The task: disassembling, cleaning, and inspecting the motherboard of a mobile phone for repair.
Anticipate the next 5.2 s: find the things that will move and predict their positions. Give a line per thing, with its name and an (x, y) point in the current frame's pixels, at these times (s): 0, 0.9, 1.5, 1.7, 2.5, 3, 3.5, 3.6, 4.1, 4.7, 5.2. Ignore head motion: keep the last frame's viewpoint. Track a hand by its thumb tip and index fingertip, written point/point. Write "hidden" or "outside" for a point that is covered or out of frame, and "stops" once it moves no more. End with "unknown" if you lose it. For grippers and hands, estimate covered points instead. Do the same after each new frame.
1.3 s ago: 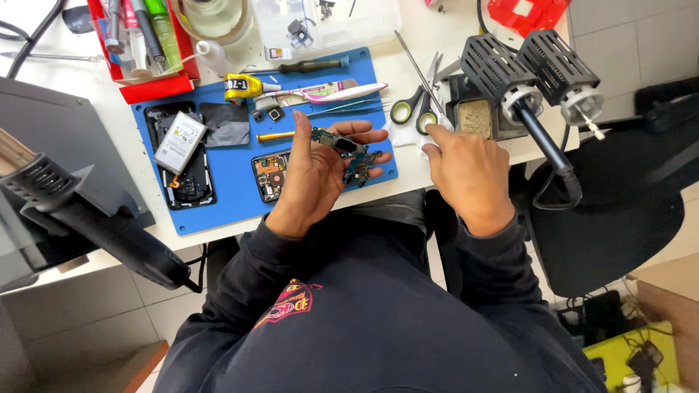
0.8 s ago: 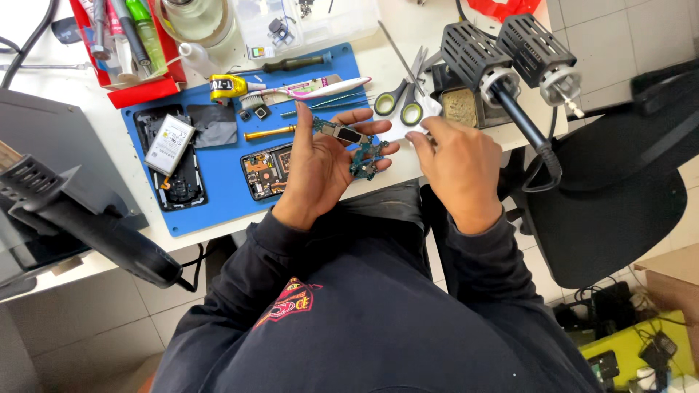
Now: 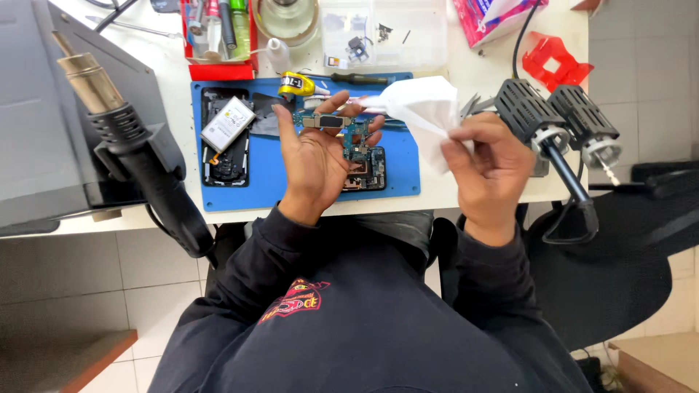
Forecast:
phone motherboard: (341, 127) (281, 119) (303, 122) (286, 122) (276, 120) (286, 108) (299, 110) (295, 109) (283, 104) (289, 112) (266, 103)
white tissue: (424, 111) (287, 116) (318, 99) (282, 121) (268, 143) (300, 118) (335, 87) (338, 79) (283, 111) (302, 100) (261, 130)
left hand: (272, 107)/(347, 92) (228, 123)/(301, 84) (261, 114)/(290, 84) (256, 115)/(283, 89) (253, 115)/(267, 89) (270, 118)/(288, 86) (277, 111)/(296, 90) (273, 110)/(292, 91) (285, 119)/(301, 110) (276, 117)/(292, 104) (270, 116)/(285, 104)
right hand: (442, 139)/(455, 135) (308, 170)/(308, 114) (349, 108)/(341, 99) (316, 146)/(308, 123) (319, 163)/(304, 145) (336, 133)/(324, 122) (366, 100)/(359, 90) (375, 94)/(369, 73) (330, 128)/(303, 107) (343, 119)/(324, 96) (307, 147)/(279, 129)

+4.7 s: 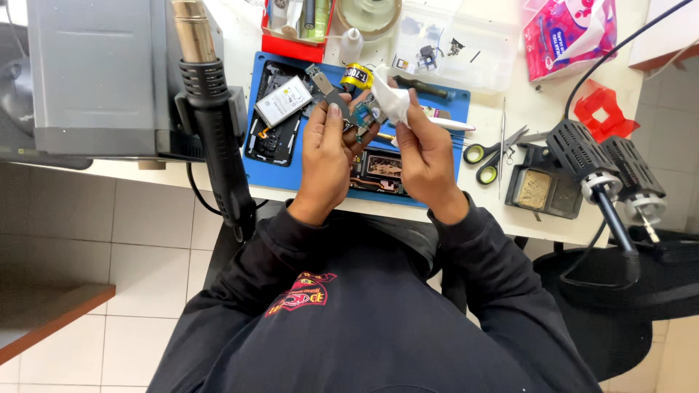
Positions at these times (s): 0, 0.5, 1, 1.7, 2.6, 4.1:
phone motherboard: (347, 105) (327, 92) (352, 110) (341, 116) (371, 116) (433, 136)
white tissue: (391, 98) (346, 120) (451, 138) (463, 145) (463, 145) (477, 113)
left hand: (335, 107)/(351, 98) (329, 105)/(345, 96) (334, 106)/(352, 95) (330, 118)/(345, 104) (354, 125)/(369, 127) (417, 145)/(435, 131)
right hand: (403, 124)/(391, 98) (364, 143)/(341, 120) (455, 135)/(464, 107) (372, 131)/(371, 125) (377, 122)/(385, 81) (477, 113)/(476, 111)

